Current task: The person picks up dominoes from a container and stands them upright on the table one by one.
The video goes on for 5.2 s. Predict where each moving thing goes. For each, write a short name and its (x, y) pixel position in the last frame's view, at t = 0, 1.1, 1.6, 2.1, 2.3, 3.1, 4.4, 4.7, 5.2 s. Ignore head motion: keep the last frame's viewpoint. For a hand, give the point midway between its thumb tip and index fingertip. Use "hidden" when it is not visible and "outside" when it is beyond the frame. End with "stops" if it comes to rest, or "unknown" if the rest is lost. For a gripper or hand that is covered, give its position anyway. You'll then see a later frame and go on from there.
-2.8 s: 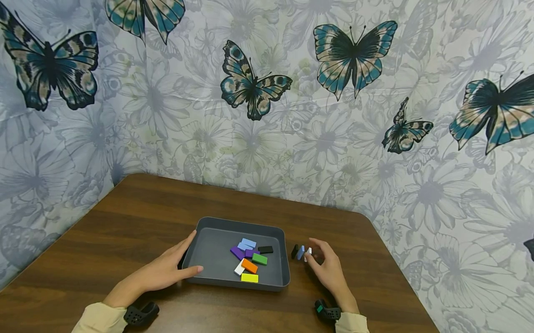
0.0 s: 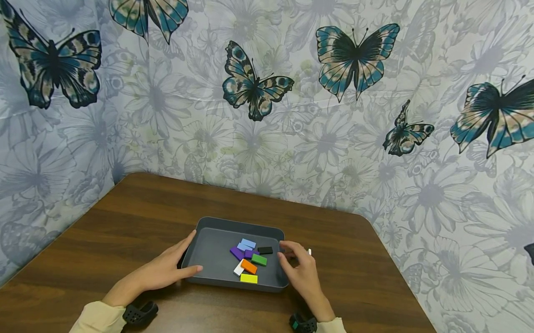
right hand: (278, 252) (263, 261) (260, 262) (257, 264) (255, 265) (257, 266) (259, 263) stops

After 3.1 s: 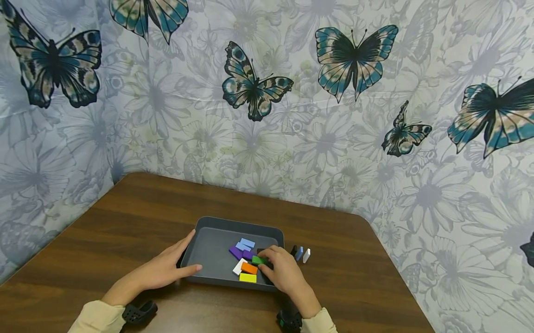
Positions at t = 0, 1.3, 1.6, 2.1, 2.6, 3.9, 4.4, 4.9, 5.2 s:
green domino: (259, 261) (259, 256) (259, 255) (260, 256) (261, 254) (262, 253) stops
right hand: (256, 266) (258, 262) (258, 261) (258, 261) (258, 260) (260, 258) stops

